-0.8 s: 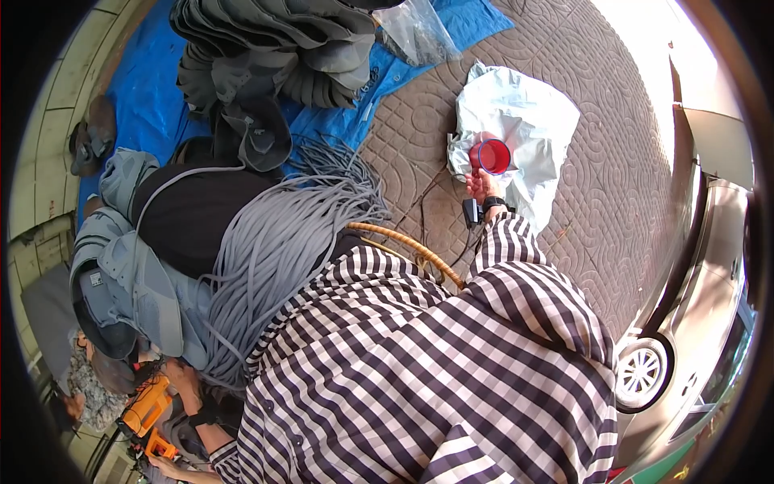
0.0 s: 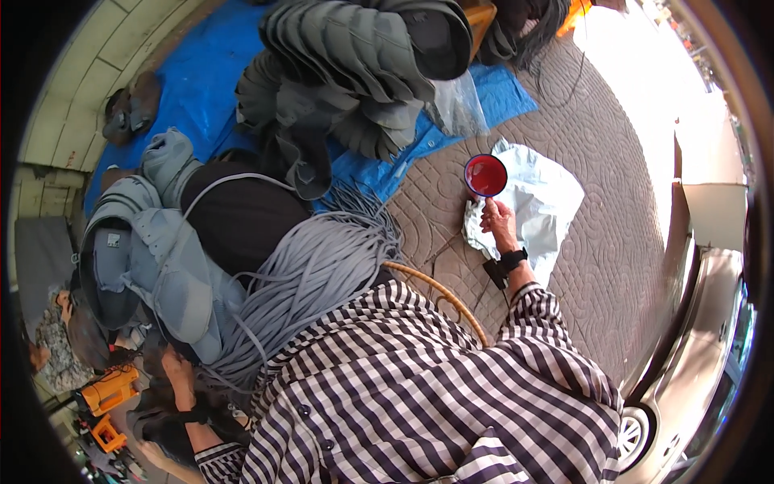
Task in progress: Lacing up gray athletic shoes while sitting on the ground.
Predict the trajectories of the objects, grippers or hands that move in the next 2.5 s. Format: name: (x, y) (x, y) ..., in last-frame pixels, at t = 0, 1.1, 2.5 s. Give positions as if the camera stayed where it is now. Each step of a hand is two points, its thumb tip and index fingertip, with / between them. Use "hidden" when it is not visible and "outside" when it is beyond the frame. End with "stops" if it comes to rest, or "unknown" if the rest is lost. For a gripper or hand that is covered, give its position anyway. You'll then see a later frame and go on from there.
red mug with blue rim: (485, 175) (260, 368) (364, 199)
left hand: (178, 351)/(175, 340) (204, 366)/(198, 354) (181, 358)/(176, 345)
right hand: (489, 198)/(483, 210) outside/(441, 395) (496, 185)/(475, 204)

